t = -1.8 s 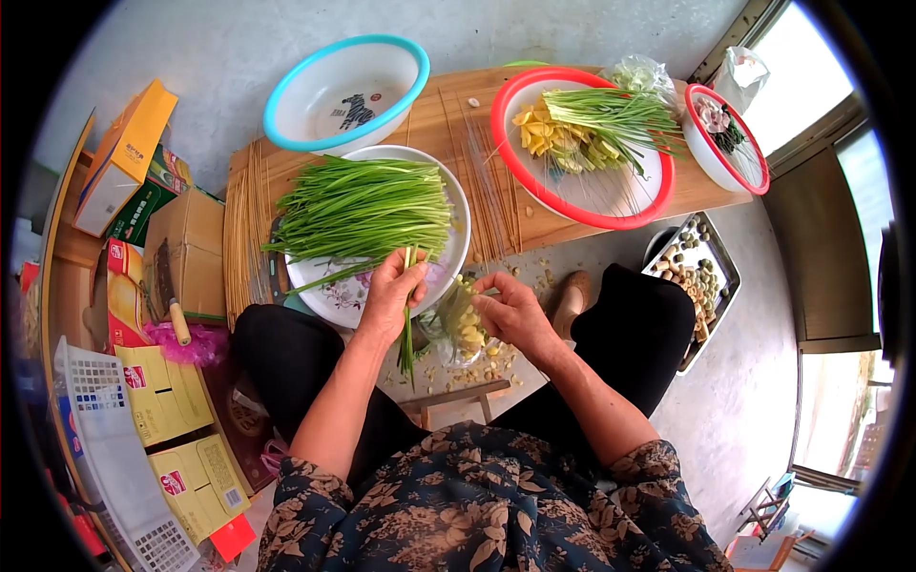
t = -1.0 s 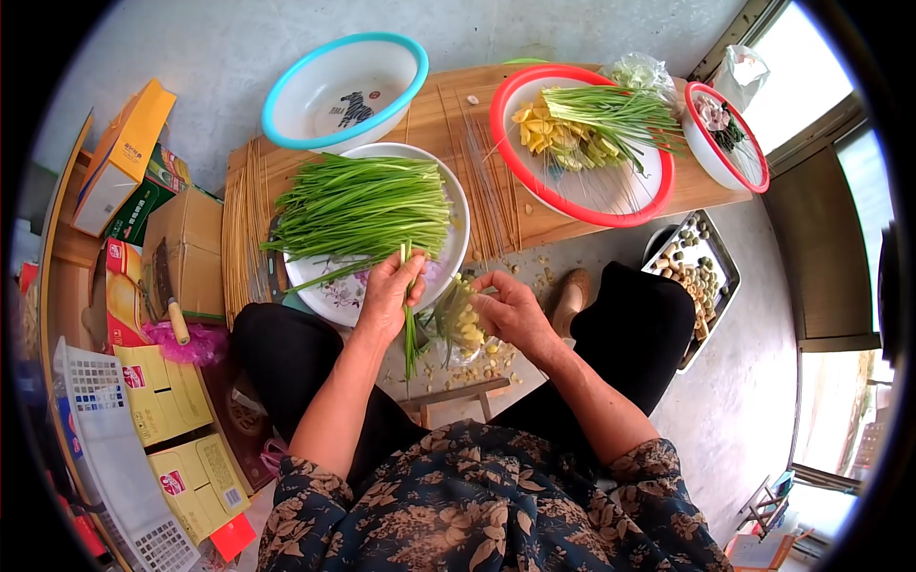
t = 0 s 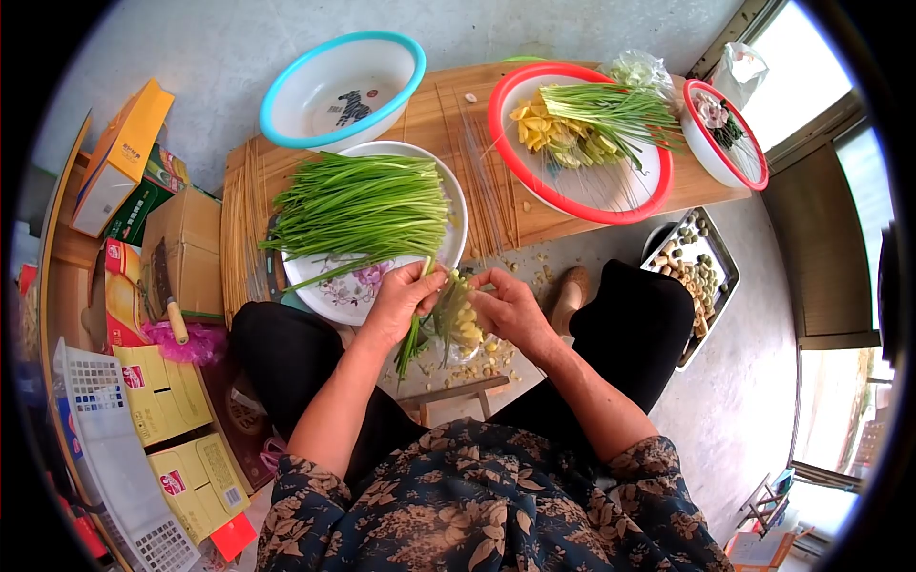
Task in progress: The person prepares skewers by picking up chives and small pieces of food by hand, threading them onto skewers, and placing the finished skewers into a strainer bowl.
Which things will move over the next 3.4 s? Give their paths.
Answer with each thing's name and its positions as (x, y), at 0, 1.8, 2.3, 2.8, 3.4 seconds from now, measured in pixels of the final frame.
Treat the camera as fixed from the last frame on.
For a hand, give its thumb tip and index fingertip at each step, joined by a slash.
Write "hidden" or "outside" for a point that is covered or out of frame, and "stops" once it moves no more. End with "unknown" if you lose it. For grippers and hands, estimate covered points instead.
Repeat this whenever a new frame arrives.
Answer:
small bunch of green chives: (417, 310) (408, 299) (406, 299) (403, 300) (398, 302)
left hand: (440, 273)/(444, 275) (421, 256)/(430, 255) stops

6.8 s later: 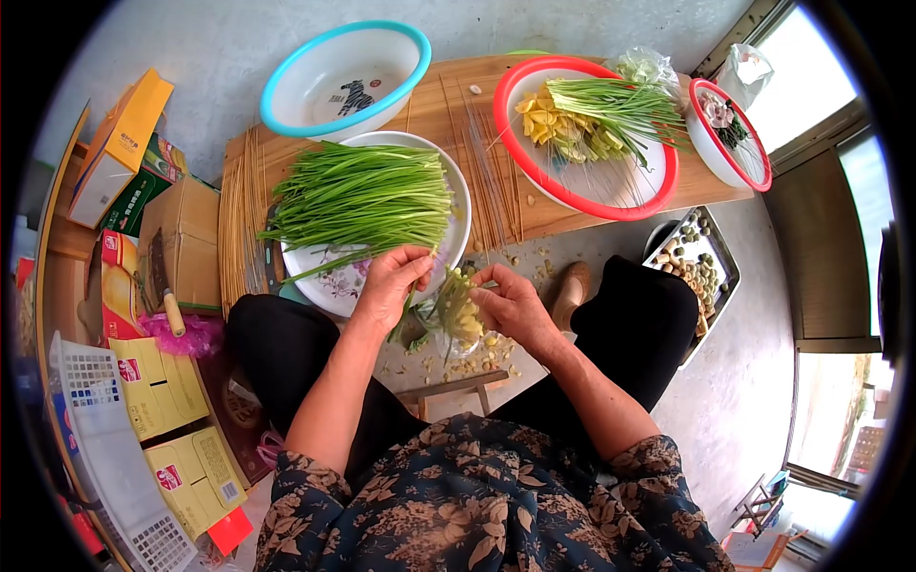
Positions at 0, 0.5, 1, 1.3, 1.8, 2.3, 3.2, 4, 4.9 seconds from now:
left hand: (427, 258)/(431, 256) (436, 269)/(440, 265) (441, 269)/(453, 263) (448, 274)/(458, 267) (441, 271)/(449, 268) (443, 276)/(448, 277) (450, 279)/(456, 283) stops

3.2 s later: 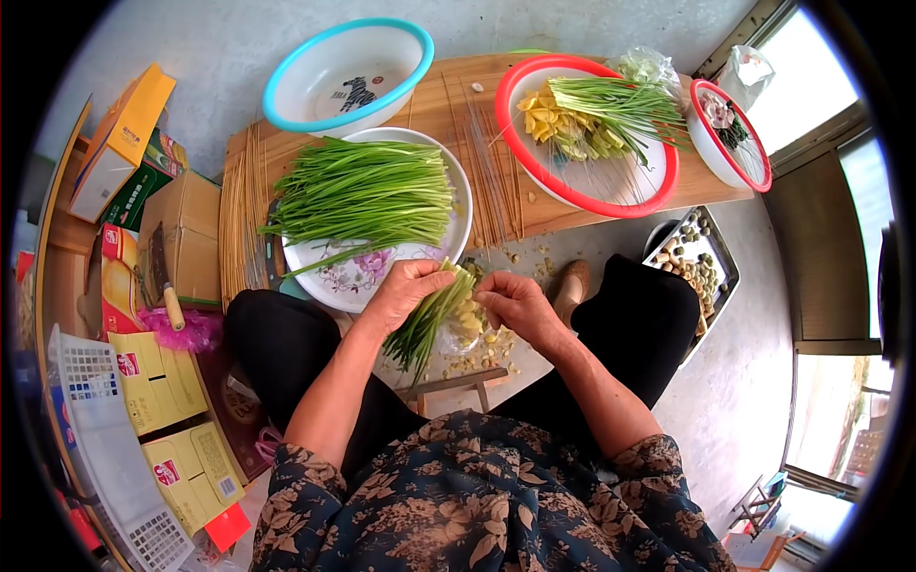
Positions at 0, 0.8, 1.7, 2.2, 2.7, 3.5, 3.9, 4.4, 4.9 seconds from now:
skewer threaded with chives: (445, 297) (446, 300) (454, 300) (455, 300) (473, 285) (480, 279) (476, 280) (464, 284) (463, 287)
small bunch of green chives: hidden hidden hidden hidden hidden (390, 192) (362, 185) (384, 281) (400, 289)
left hand: (452, 273)/(457, 278) (455, 276)/(459, 283) (452, 279)/(459, 277) (451, 283)/(463, 275) (412, 201)/(419, 189) (411, 189)/(413, 179) (366, 141)/(377, 124) (394, 222)/(400, 222) (409, 228)/(413, 228)
right hand: (480, 295)/(482, 304) (479, 296)/(482, 303) (481, 295)/(479, 295) (482, 298)/(481, 295) (498, 278)/(497, 275) (503, 272)/(504, 267) (502, 273)/(501, 267) (490, 280)/(487, 276) (486, 283)/(482, 277)

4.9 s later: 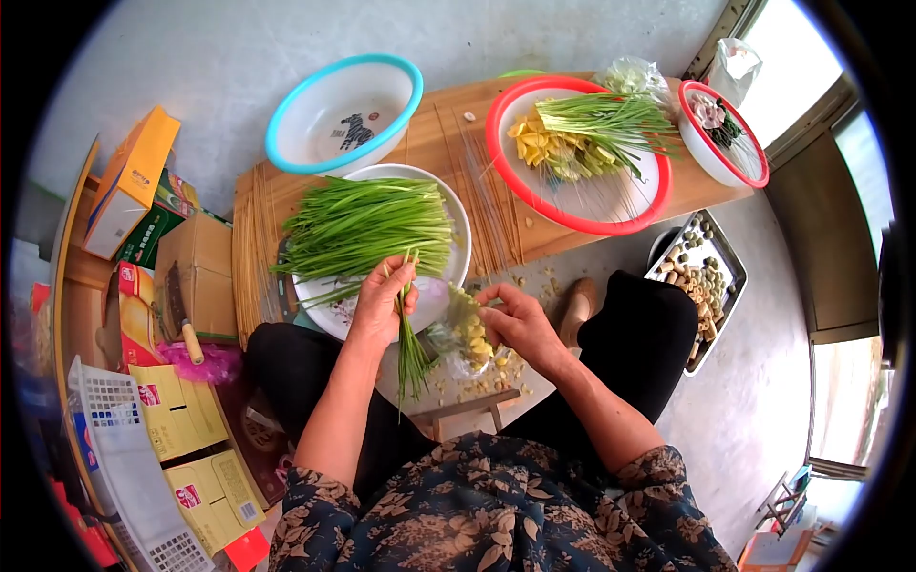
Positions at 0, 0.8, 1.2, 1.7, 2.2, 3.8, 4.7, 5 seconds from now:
left hand: (408, 264)/(412, 263) (411, 268)/(417, 266) (410, 268)/(414, 266) (411, 270)/(414, 269) (414, 274)/(418, 274) (420, 271)/(432, 270) stops

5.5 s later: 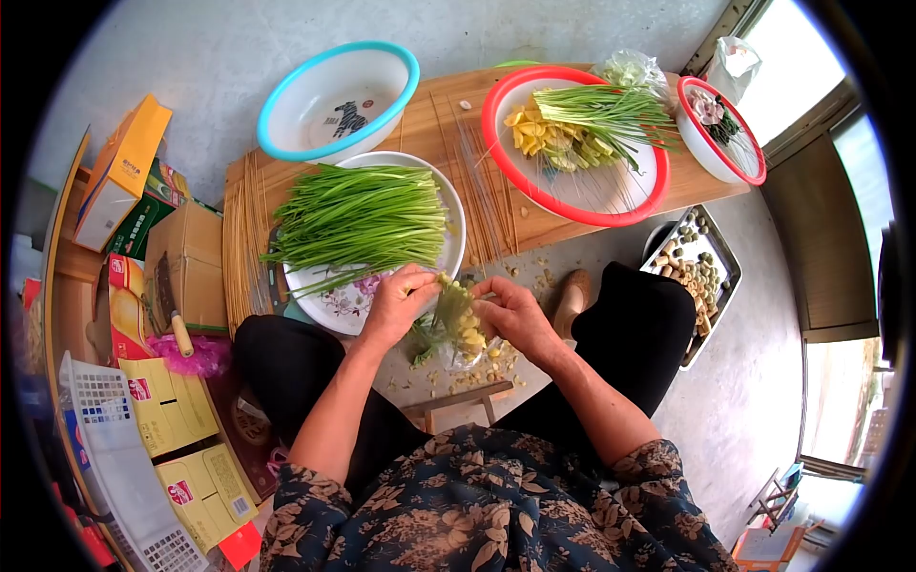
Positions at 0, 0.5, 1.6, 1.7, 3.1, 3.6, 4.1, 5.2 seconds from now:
small bunch of green chives: (417, 312) (387, 305) (410, 303) stops
left hand: (436, 287)/(440, 279) (397, 262)/(400, 268) (412, 263)/(426, 260) stops

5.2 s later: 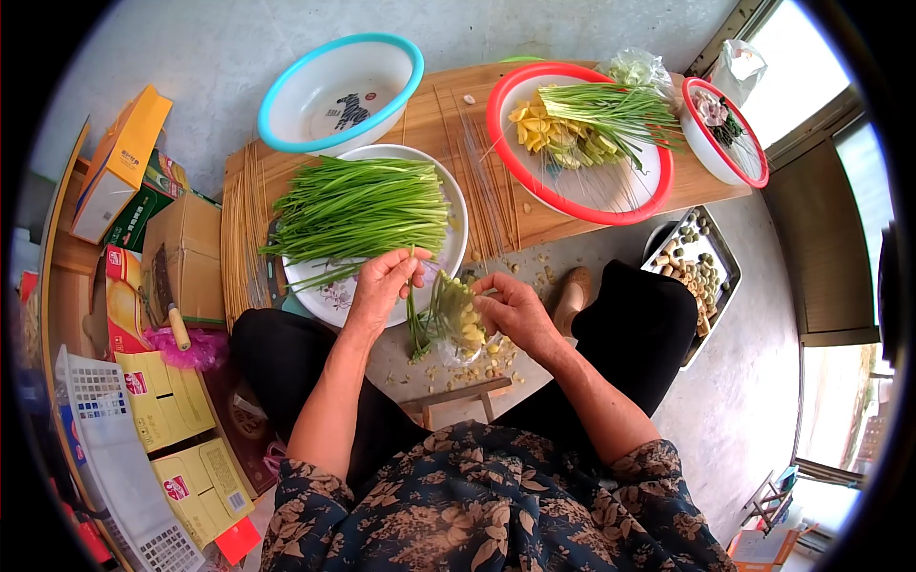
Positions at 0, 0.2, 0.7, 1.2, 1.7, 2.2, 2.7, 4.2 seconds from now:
left hand: (414, 259)/(427, 256) (415, 259)/(427, 258) (417, 264)/(428, 263) (416, 266)/(426, 265) (417, 270)/(426, 269) (430, 283)/(439, 275) (445, 296)/(451, 283) (455, 309)/(460, 300)
right hand: (476, 302)/(476, 298) (477, 302)/(477, 299) (477, 303)/(477, 300) (478, 304)/(477, 300) (477, 306)/(476, 304) (477, 304)/(473, 305) (480, 303)/(478, 302) (482, 314)/(485, 319)

